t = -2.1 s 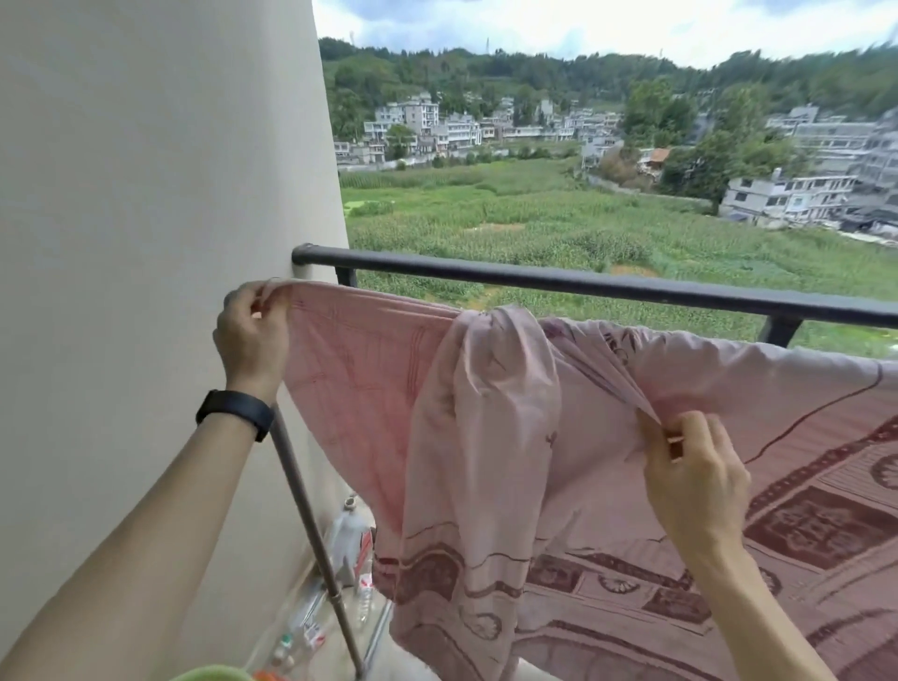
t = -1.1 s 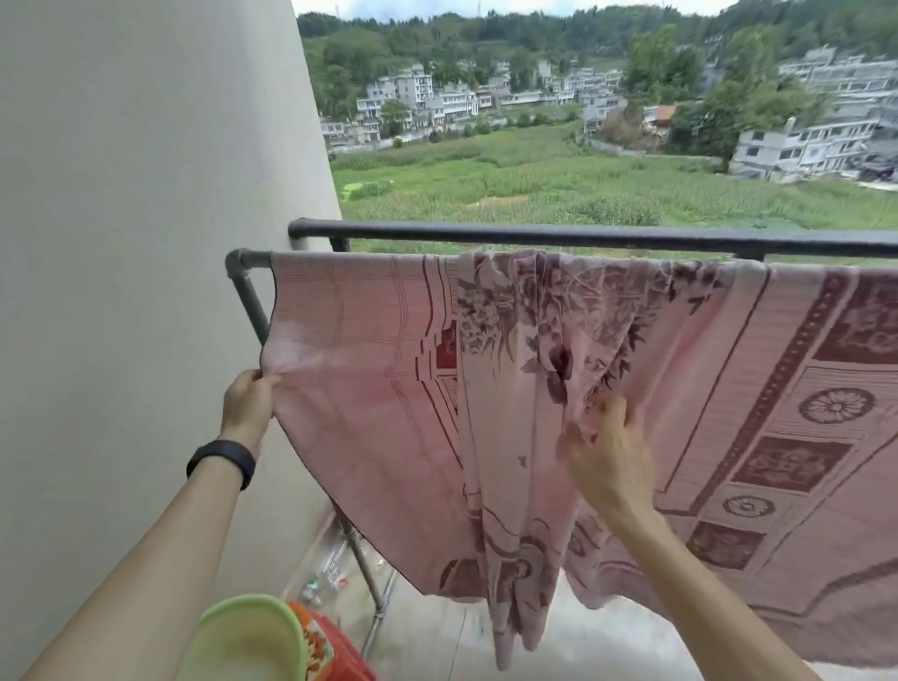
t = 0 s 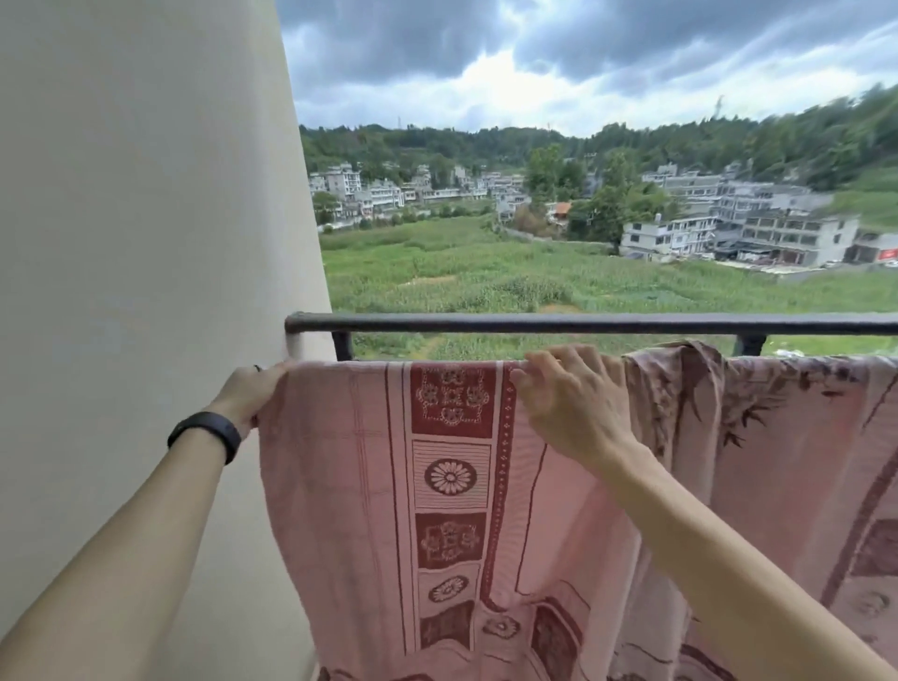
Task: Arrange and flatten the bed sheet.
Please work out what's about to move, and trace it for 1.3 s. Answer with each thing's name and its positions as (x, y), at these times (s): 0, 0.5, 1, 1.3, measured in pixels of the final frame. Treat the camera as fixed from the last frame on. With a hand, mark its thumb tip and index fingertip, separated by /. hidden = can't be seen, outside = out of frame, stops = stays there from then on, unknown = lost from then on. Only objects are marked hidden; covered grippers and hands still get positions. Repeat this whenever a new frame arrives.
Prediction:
pink patterned bed sheet: (589, 520) (721, 423) (864, 374) outside
left hand: (296, 355)/(293, 376) (374, 274)/(365, 314) (553, 225)/(537, 212) (812, 249)/(770, 247)
right hand: (522, 368)/(532, 352) (743, 267)/(749, 243) (872, 252)/(857, 236) outside

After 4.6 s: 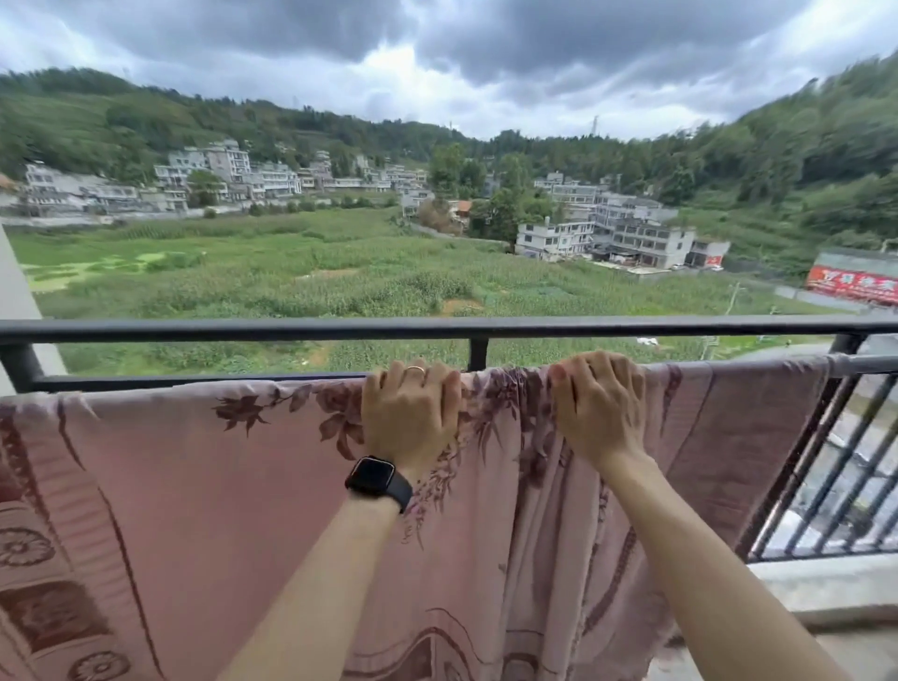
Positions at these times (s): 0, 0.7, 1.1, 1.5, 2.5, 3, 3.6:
pink patterned bed sheet: (414, 534) (383, 486) (355, 473) (295, 439) (240, 427) (252, 432) (194, 419)
left hand: (454, 374)/(433, 382) (377, 327)/(352, 337) (333, 335)/(318, 324) (404, 315)/(390, 304) (261, 268)/(248, 292) (256, 278)/(249, 307) (162, 266)/(154, 308)
right hand: (563, 363)/(570, 382) (497, 335)/(507, 332) (514, 342)/(534, 320) (567, 314)/(566, 300) (464, 339)/(481, 335) (584, 328)/(609, 308) (463, 285)/(473, 296)

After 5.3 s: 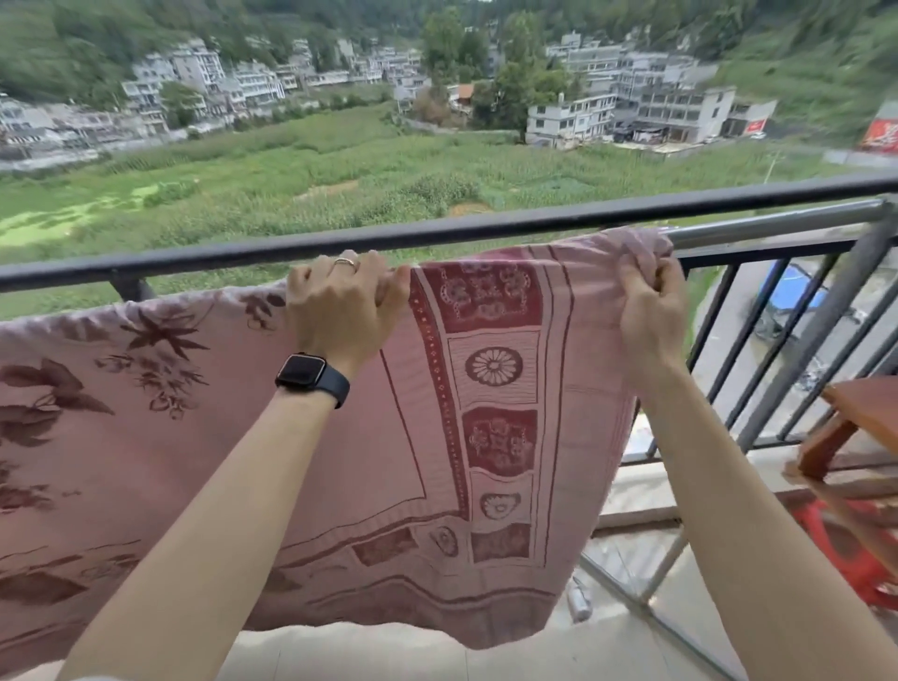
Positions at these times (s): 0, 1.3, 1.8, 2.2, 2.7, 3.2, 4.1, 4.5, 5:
pink patterned bed sheet: (302, 463) (206, 504) (121, 539) (95, 519) (68, 569) outside outside outside outside
left hand: (396, 263)/(365, 285) (403, 314)/(384, 301) (289, 344)/(278, 323) (288, 358)/(290, 325) (330, 380)/(333, 339) (215, 413)/(189, 389) (74, 382)/(48, 384) outside outside
right hand: (628, 257)/(623, 264) (529, 295)/(527, 311) (419, 328)/(431, 335) (429, 326)/(442, 310) (361, 386)/(360, 398) (348, 376)/(341, 373) (106, 365)/(112, 348) outside outside

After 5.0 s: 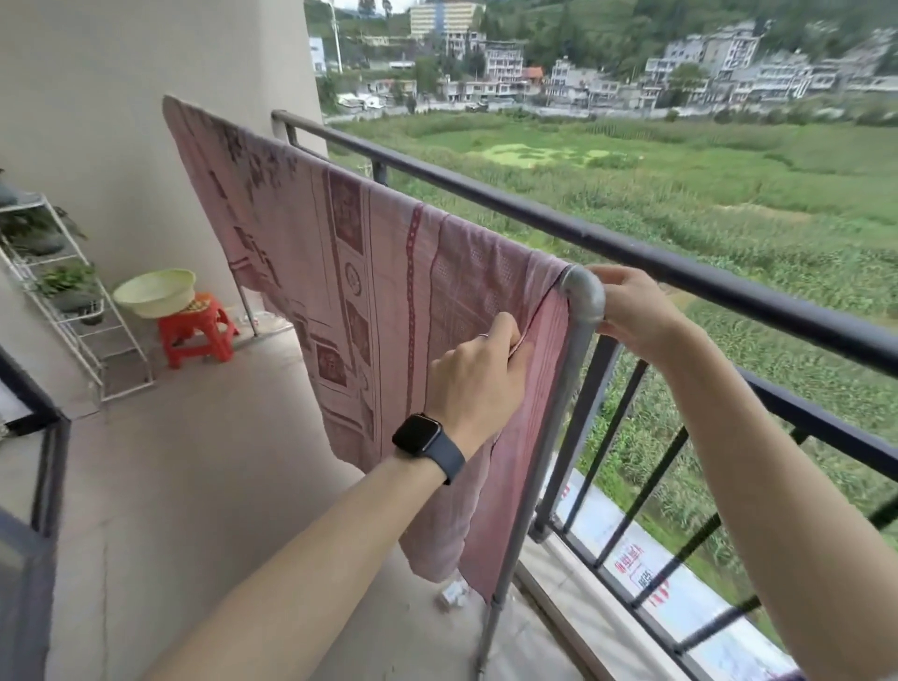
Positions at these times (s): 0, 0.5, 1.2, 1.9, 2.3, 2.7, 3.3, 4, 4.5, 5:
pink patterned bed sheet: (337, 288) (347, 298) (362, 296) (376, 300) (367, 303) (364, 302) (371, 305) (373, 302) (405, 306) (395, 312)
left hand: (523, 342)/(507, 346) (533, 384)/(517, 391) (584, 317)/(563, 316) (591, 345)/(572, 339) (553, 408)/(523, 401) (541, 420)/(533, 422) (558, 450)/(552, 454) (556, 504)/(514, 490) (528, 518)/(519, 530) (540, 528)/(538, 535)
right hand: (562, 293)/(554, 285) (575, 268)/(568, 256) (588, 280)/(575, 293) (610, 276)/(603, 270) (607, 298)/(598, 304) (624, 287)/(617, 294) (605, 296)/(597, 288) (586, 445)/(589, 425) (546, 491)/(538, 496) (554, 517)/(523, 499)

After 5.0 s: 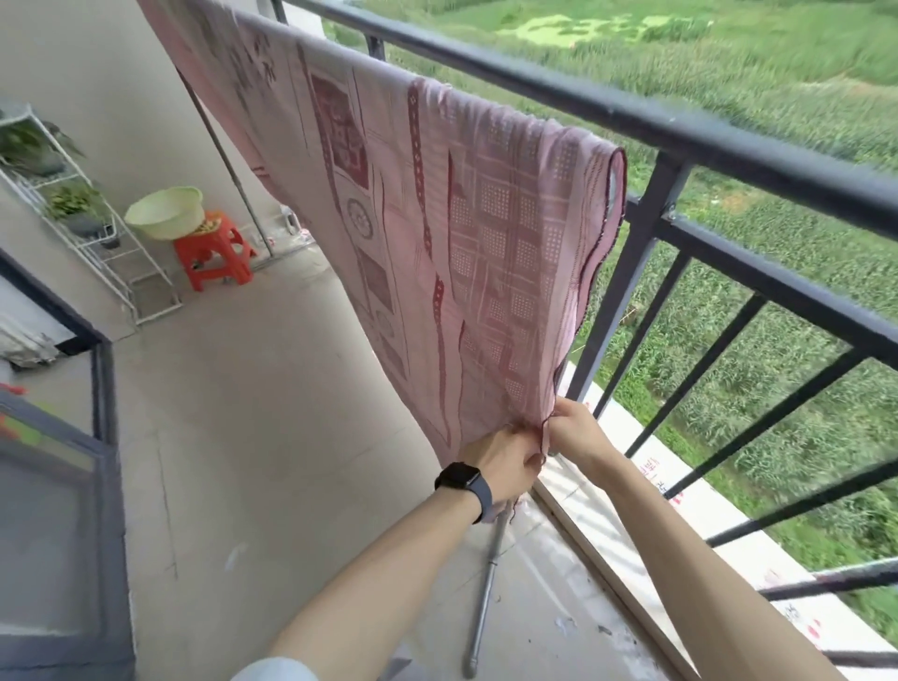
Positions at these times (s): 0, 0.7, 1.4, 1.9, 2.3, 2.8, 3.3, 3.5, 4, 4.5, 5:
pink patterned bed sheet: (372, 211) (384, 223) (475, 189) (475, 189) (475, 189) (475, 189) (148, 11) (130, 3) (116, 3) stops
left hand: (537, 448)/(534, 455) (370, 458)/(380, 435) (54, 253)/(63, 239) (26, 121)/(29, 111) (41, 79)/(46, 72) (100, 18)/(103, 12) outside outside outside outside outside
right hand: (551, 438)/(518, 419) (416, 465)/(402, 450) (133, 233)/(133, 225) (89, 111)/(86, 103) (87, 69)/(86, 61) (107, 0)/outside outside outside outside outside outside

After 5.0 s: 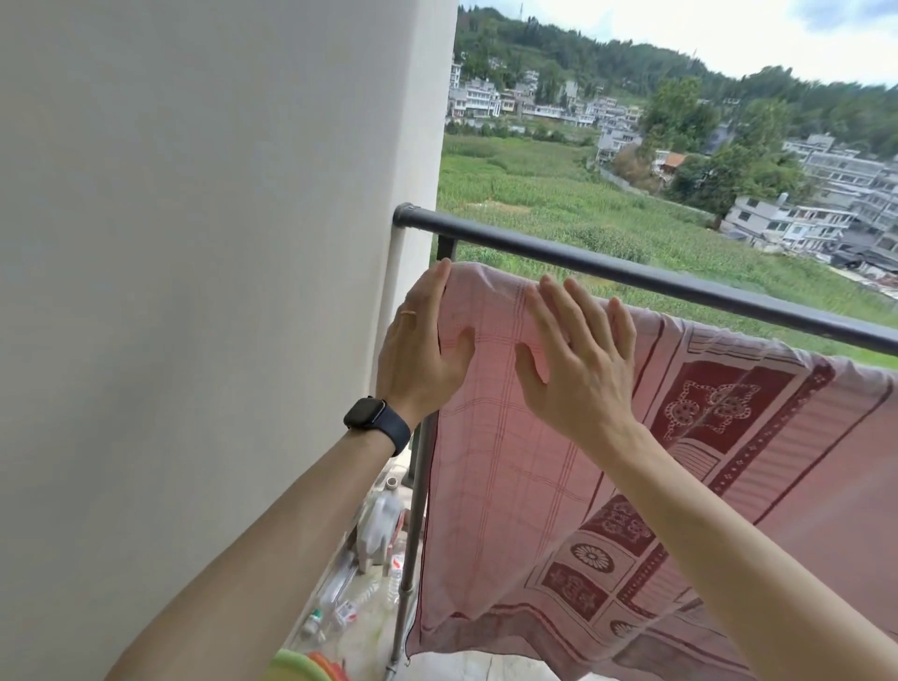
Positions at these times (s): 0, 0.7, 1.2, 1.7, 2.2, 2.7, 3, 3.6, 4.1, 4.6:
pink patterned bed sheet: (666, 491) (591, 434) (613, 449) (622, 460) (638, 469) (643, 475) (635, 477) (694, 491) (724, 496) (796, 513)
left hand: (469, 330)/(443, 265) (399, 311)/(395, 320) (398, 397)/(397, 399) (375, 430)/(381, 433) (430, 383)/(433, 374) (404, 455)/(402, 455) (394, 419)/(399, 404) (423, 267)/(423, 271) (521, 303)/(538, 270) (702, 384)/(717, 313)
right hand: (527, 341)/(539, 288) (438, 232)/(452, 267) (432, 250)/(475, 284) (433, 254)/(454, 272) (534, 302)/(549, 277) (537, 335)/(574, 278) (539, 335)/(571, 277) (620, 314)/(642, 288) (674, 362)/(705, 312) (864, 389)/outside

